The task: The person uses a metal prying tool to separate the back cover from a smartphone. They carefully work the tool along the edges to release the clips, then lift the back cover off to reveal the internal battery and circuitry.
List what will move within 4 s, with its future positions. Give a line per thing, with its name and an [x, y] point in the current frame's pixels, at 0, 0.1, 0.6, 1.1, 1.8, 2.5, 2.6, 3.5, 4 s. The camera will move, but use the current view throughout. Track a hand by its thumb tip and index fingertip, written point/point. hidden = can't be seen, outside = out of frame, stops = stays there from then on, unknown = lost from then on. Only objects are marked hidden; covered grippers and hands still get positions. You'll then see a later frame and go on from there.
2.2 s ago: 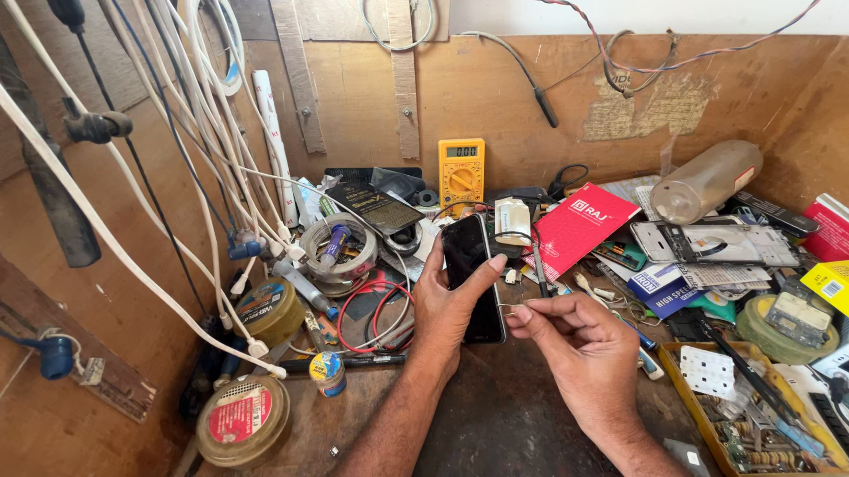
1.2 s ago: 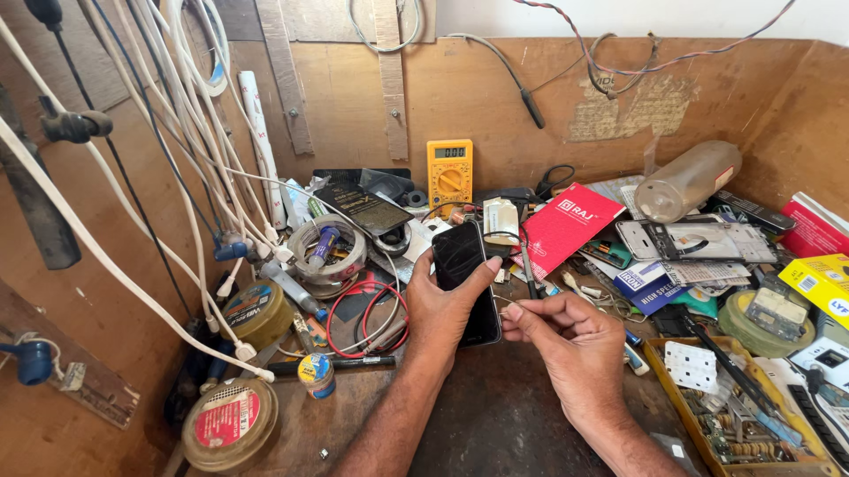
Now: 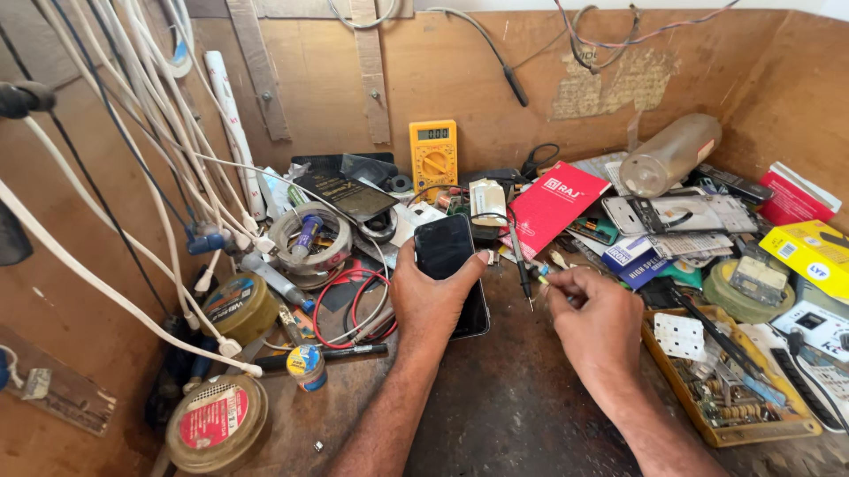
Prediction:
small pinkish SIM tray: hidden hidden hidden hidden [496, 321] [519, 326] [524, 327] [526, 349] [526, 349]
left hand: [482, 255]/[433, 239] [484, 261]/[423, 239] [482, 259]/[428, 244] [484, 261]/[427, 236] [481, 266]/[419, 241] [471, 255]/[436, 242] [472, 256]/[435, 241] [472, 256]/[428, 242] [463, 253]/[445, 240]
right hand: [552, 291]/[556, 281] [558, 286]/[560, 273] [494, 328]/[492, 329] [493, 325]/[496, 325] [508, 324]/[510, 325] [526, 331]/[537, 326] [533, 335]/[542, 326] [557, 356]/[553, 335] [544, 336]/[553, 317]

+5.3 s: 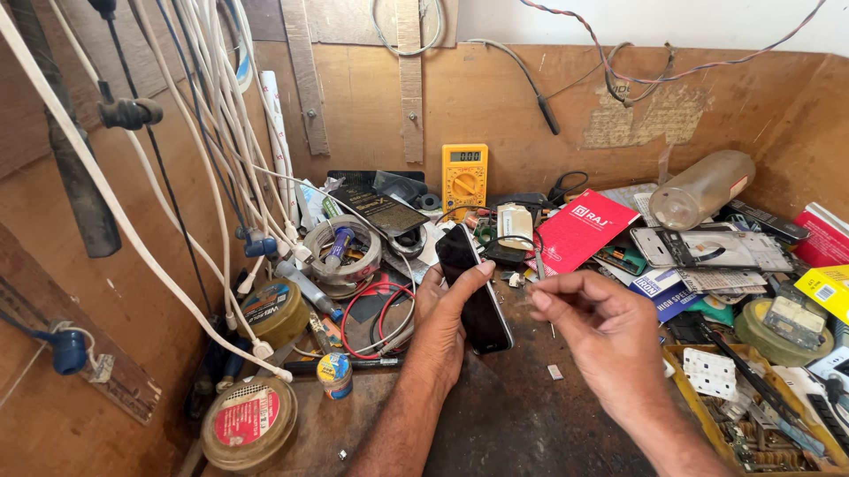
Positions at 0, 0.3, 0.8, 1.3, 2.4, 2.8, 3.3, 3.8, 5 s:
black smartphone: [474, 289] [476, 288] [477, 289] [477, 289] [478, 291] [482, 291] [481, 292] [489, 298] [501, 312]
thin metal SIM ejector pin: [523, 303] [508, 295] [504, 292] [502, 294] [502, 296] [509, 288] [510, 294] hidden hidden
left hand: [485, 267]/[473, 252] [487, 265]/[473, 255] [490, 267]/[475, 254] [490, 267]/[474, 254] [493, 267]/[478, 254] [497, 267]/[481, 258] [503, 271]/[487, 260] [520, 276]/[478, 266] [534, 301]/[472, 272]
right hand: [542, 299]/[539, 290] [530, 291]/[532, 272] [529, 299]/[527, 288] [526, 300]/[525, 288] [526, 300]/[522, 292] [528, 298]/[529, 285] [526, 299]/[524, 296] [585, 282]/[591, 285] [541, 343]/[540, 349]

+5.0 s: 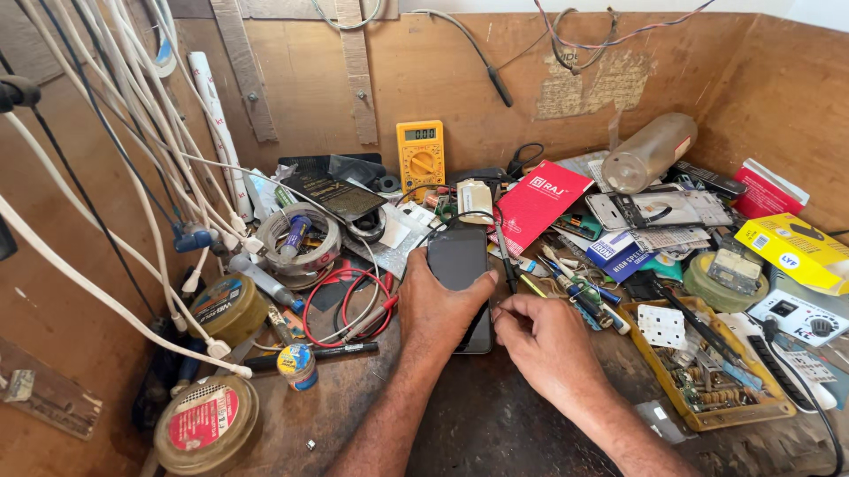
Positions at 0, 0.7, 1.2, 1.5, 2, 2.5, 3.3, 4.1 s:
black smartphone: [460, 290] [461, 294] [465, 293] [466, 296] [464, 293] [459, 288] [439, 280] [440, 280]
left hand: [491, 276]/[430, 253] [493, 281]/[439, 261] [495, 281]/[438, 260] [496, 284]/[446, 263] [496, 282]/[440, 256] [490, 272]/[431, 249] [448, 245]/[441, 240] [454, 247]/[443, 236]
right hand: [500, 316]/[500, 322] [499, 325]/[510, 331] [503, 322]/[501, 333] [498, 329]/[509, 341] [508, 322]/[513, 340] [552, 350]/[556, 338] [489, 326]/[487, 311] [490, 326]/[487, 312]

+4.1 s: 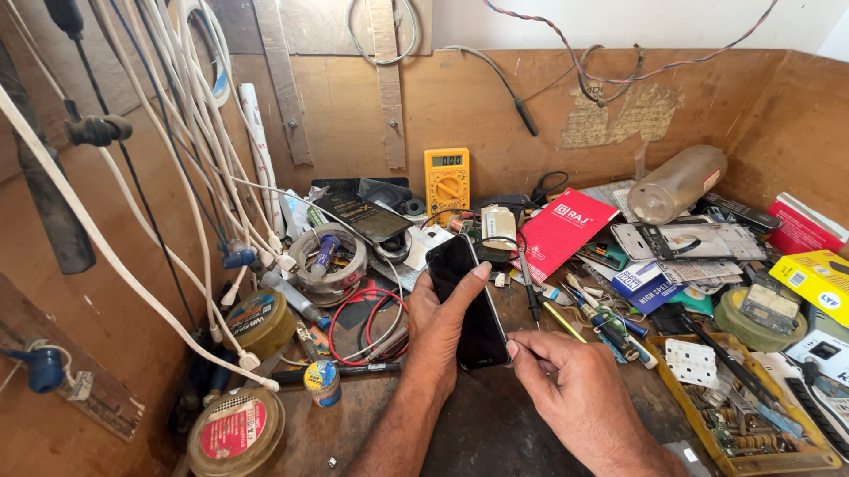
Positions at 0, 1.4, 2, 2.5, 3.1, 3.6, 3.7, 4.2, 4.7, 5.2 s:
black smartphone: [467, 302] [472, 278] [473, 281] [476, 284] stops
left hand: [482, 271]/[470, 259] [481, 244]/[475, 241] [484, 246]/[477, 237] [491, 248]/[480, 240] [495, 253]/[485, 251] [499, 255]/[483, 253] [498, 255]/[482, 255] [490, 250]/[485, 245] [489, 248]/[482, 244] [504, 260]/[490, 256]
right hand: [515, 351]/[512, 336] [522, 339]/[514, 323] [521, 338]/[515, 329] [517, 333]/[518, 333] [511, 313]/[515, 306] [513, 312]/[514, 309] [512, 313]/[513, 311] [519, 310]/[519, 307] [574, 297]/[575, 292] [542, 287]/[554, 282]

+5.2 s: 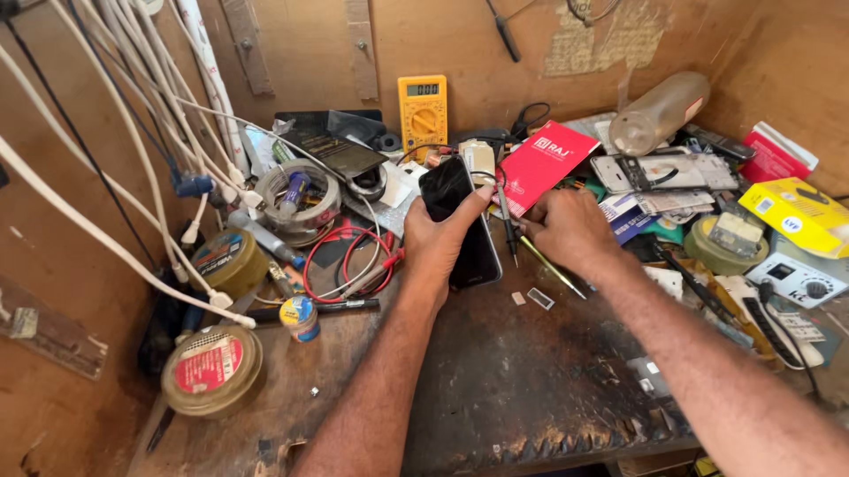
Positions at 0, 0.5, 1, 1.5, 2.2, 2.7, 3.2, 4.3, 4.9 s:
black smartphone: [460, 224] [458, 228] [458, 226] [460, 225] [466, 277] [463, 215] [454, 233] stops
metal prying tool with white, yellow and blue handle: [524, 227] [534, 215] [617, 209] [633, 219] [544, 352] [533, 253] [528, 261] [522, 253] [523, 252]
left hand: [484, 195]/[469, 193] [480, 196]/[468, 188] [480, 194]/[468, 193] [481, 196]/[472, 183] [488, 245]/[470, 233] [481, 192]/[459, 191] [473, 205]/[449, 193] [487, 202]/[454, 194] [486, 203]/[450, 194]
right hand: [522, 226]/[533, 222] [543, 219]/[547, 212] [664, 219]/[656, 213] [618, 251]/[600, 222] [537, 349]/[533, 338] [519, 250]/[520, 242] [512, 256]/[513, 253] [508, 253]/[512, 240] [508, 253]/[513, 244]

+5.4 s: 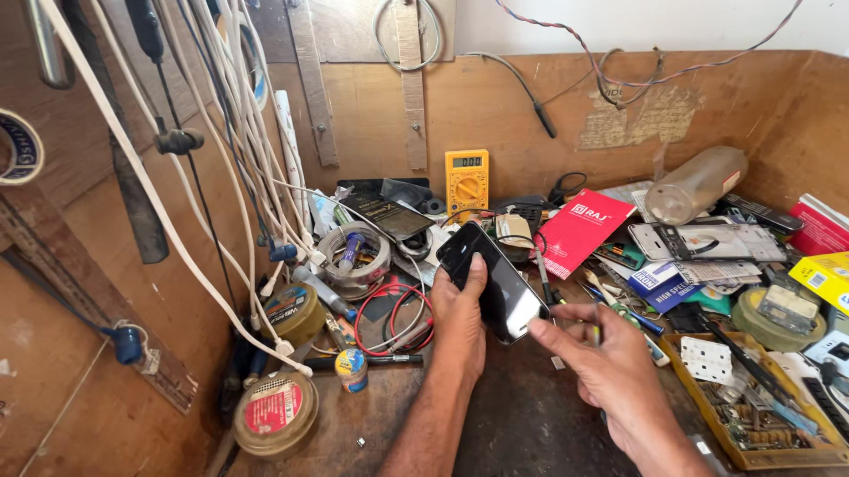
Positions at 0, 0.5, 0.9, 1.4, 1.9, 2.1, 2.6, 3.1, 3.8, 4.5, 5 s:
black smartphone: [494, 282] [541, 285] [518, 317] [480, 320] stops
metal prying tool with white, yellow and blue handle: [596, 334] [596, 299] [597, 270] [523, 299] [478, 295] [473, 291] [460, 277] [464, 277] [468, 294] [522, 298] [544, 351]
left hand: [479, 255]/[473, 243] [451, 244]/[545, 270] [509, 270]/[536, 283] [442, 251]/[460, 270] [428, 250]/[452, 274] [429, 250]/[455, 272] stops
right hand: [540, 328]/[555, 322] [598, 287]/[593, 268] [554, 285]/[553, 257] [519, 301]/[513, 298] [477, 295]/[473, 287] [474, 291]/[468, 282] [471, 286]/[470, 279] [471, 288]/[469, 283] [479, 305]/[477, 298] [522, 297]/[521, 295] [528, 364]/[535, 347]

